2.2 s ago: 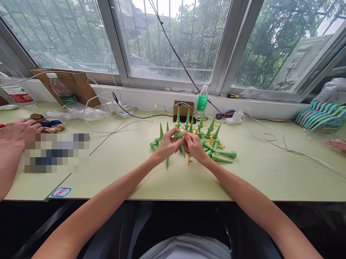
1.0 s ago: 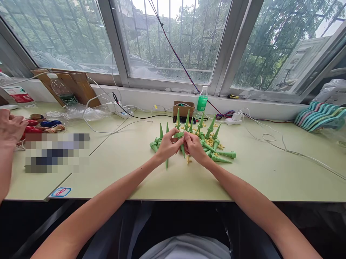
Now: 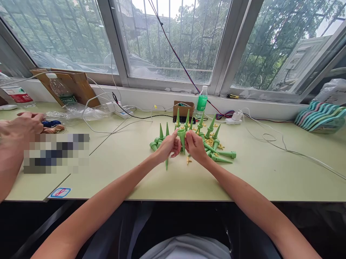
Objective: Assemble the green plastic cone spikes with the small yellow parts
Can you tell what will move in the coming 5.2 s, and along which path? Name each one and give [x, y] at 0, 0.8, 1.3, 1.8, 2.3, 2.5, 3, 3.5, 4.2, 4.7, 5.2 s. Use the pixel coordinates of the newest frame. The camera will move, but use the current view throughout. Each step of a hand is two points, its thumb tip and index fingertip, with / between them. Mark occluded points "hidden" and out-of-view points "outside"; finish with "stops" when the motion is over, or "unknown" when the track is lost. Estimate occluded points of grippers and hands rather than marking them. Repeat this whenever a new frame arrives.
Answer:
left hand: [179, 128]/[177, 151] [180, 129]/[186, 151] [179, 130]/[187, 148] [180, 130]/[187, 147] [181, 131]/[188, 148] [180, 131]/[187, 146] stops
right hand: [187, 133]/[188, 143] [188, 132]/[190, 142] [187, 132]/[191, 141] [189, 131]/[191, 141] [189, 130]/[191, 142] stops

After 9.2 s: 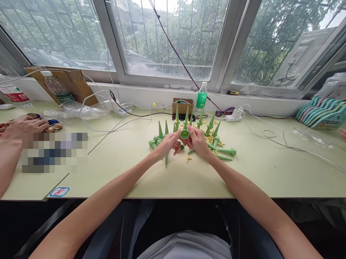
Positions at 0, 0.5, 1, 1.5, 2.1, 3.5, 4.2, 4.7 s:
left hand: [182, 130]/[187, 143] [182, 130]/[187, 142] [182, 131]/[187, 143] [182, 131]/[184, 144] [184, 133]/[184, 139] [187, 139]/[187, 133] [185, 139]/[188, 136] [184, 137]/[186, 133]

